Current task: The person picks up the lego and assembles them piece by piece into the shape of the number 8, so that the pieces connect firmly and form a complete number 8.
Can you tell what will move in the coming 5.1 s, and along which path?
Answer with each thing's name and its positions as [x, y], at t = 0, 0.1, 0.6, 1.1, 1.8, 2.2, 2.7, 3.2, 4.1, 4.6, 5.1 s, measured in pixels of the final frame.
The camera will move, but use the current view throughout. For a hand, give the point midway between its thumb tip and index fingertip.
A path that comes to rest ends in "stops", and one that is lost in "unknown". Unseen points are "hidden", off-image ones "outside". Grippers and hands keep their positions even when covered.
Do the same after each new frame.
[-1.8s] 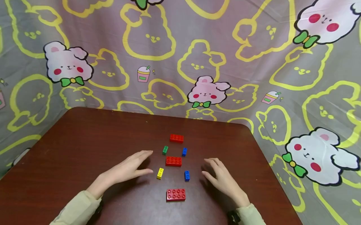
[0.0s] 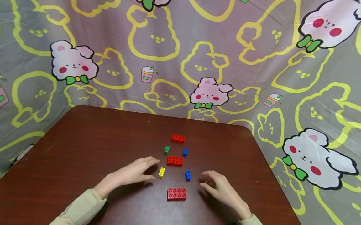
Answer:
right hand: [200, 181] [200, 182] [196, 186] [191, 190] [187, 192] [184, 194] [183, 195] stops

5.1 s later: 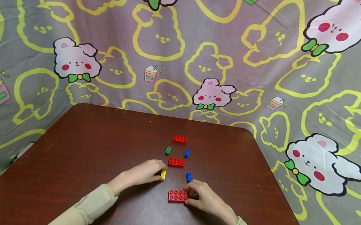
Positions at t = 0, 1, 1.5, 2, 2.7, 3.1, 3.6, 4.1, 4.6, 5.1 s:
small yellow lego brick: [164, 175] [167, 181] [170, 186] [171, 191] [172, 192] stops
left hand: [164, 175] [168, 182] [170, 188] [171, 193] [173, 195] stops

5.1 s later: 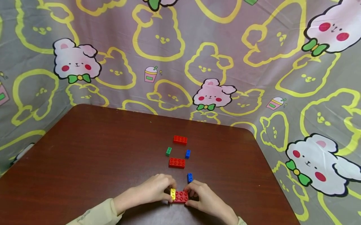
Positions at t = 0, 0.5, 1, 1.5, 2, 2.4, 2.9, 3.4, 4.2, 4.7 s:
right hand: [184, 199] [184, 199] [189, 187] [189, 181] [189, 179] [189, 180] [189, 180] [189, 180] [189, 184] [188, 186]

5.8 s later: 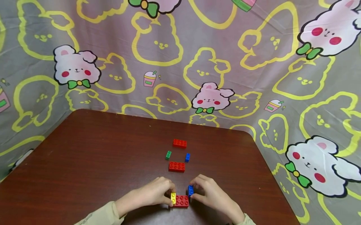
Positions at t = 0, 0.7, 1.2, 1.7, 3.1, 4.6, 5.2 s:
small blue lego brick: [191, 191] [190, 192] [190, 195] [188, 197] stops
right hand: [190, 192] [189, 195] [188, 196] [187, 199] stops

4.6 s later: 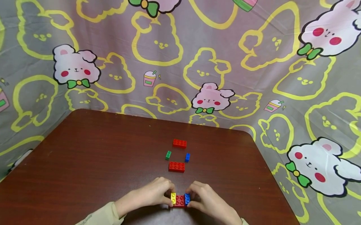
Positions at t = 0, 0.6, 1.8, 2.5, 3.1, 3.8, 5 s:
left hand: [172, 203] [173, 203] [173, 202] [170, 187] [170, 172] [171, 166] [172, 167]

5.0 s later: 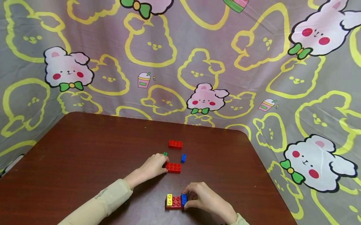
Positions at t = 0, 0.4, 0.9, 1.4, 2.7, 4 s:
large red lego brick: [173, 167] [173, 168] [172, 168] [173, 168] [174, 175] [175, 182]
left hand: [168, 168] [168, 168] [167, 168] [167, 168] [168, 175] [169, 183]

